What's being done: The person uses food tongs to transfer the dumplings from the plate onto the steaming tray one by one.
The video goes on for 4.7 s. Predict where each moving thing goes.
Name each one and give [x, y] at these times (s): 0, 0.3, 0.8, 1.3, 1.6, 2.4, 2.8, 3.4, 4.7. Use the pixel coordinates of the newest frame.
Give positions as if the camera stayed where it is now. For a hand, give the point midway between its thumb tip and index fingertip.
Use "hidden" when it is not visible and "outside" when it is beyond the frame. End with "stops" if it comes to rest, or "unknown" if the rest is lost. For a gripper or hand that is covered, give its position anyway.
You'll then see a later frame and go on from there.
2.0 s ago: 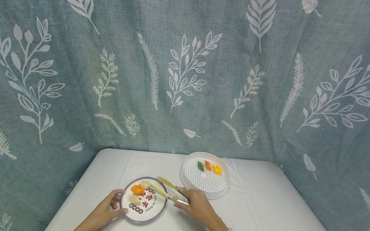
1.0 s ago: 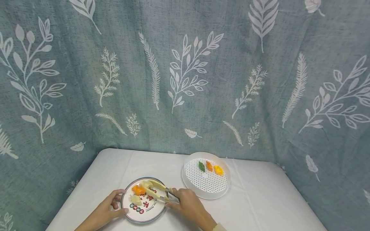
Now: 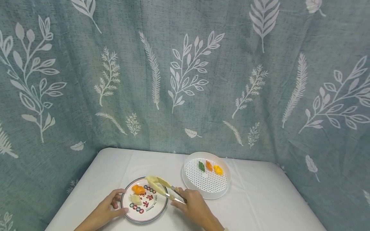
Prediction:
yellow-tipped metal food tongs: [169, 192] [173, 191] [186, 184] [199, 180] [205, 179] [208, 179] [207, 179] [208, 178] [178, 194]
pale white dumpling: [151, 180] [157, 177] [170, 171] [183, 166] [191, 165] [196, 167] stops
right hand: [179, 192] [184, 191] [195, 187] [207, 183] [213, 183] [215, 181] [214, 181] [215, 181] [186, 196]

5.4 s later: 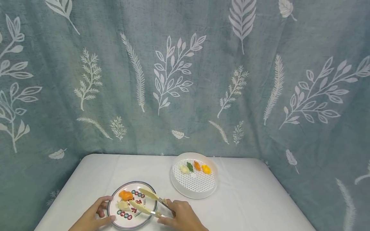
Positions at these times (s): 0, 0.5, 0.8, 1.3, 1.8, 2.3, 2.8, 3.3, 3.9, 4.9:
yellow-tipped metal food tongs: [155, 206] [154, 207] [151, 207] [148, 206] [147, 205] [153, 201] [164, 196] [175, 193] [193, 189] [210, 187]
orange dumpling: [126, 196] [126, 196] [126, 196] [126, 196] [127, 194] [134, 189] [144, 183] [155, 179] [175, 174] [195, 173]
right hand: [167, 205] [164, 205] [161, 206] [158, 206] [156, 205] [164, 201] [173, 200] [182, 197] [202, 192] [217, 190]

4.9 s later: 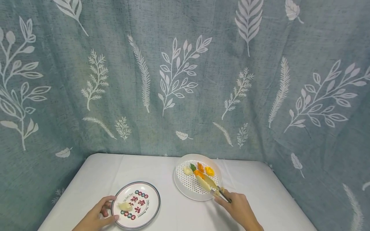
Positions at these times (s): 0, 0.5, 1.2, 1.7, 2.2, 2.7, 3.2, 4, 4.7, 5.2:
yellow-tipped metal food tongs: [214, 189] [215, 187] [215, 186] [212, 183] [197, 188] [182, 198] [163, 207] [151, 212] [146, 215] [147, 215]
right hand: [221, 192] [222, 190] [222, 190] [220, 186] [204, 190] [190, 200] [176, 208] [161, 211] [156, 215] [157, 214]

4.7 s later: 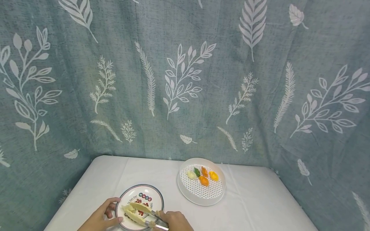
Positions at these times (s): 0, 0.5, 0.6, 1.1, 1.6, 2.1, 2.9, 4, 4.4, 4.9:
yellow-tipped metal food tongs: [149, 218] [150, 218] [151, 217] [156, 212] [163, 208] [177, 204] [195, 199] [212, 192] stops
pale white dumpling: [128, 209] [129, 208] [130, 207] [135, 201] [145, 196] [158, 191] [176, 185] [196, 180] stops
right hand: [159, 218] [160, 217] [161, 216] [167, 213] [175, 209] [186, 206] [203, 201] [220, 195] stops

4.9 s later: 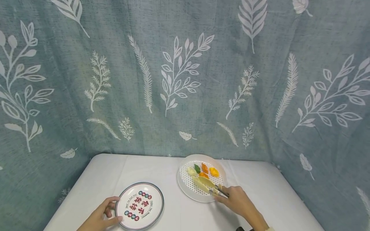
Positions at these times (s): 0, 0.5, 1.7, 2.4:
yellow-tipped metal food tongs: [213, 189] [213, 186] [179, 203] [172, 211]
right hand: [221, 190] [218, 187] [188, 204] [182, 211]

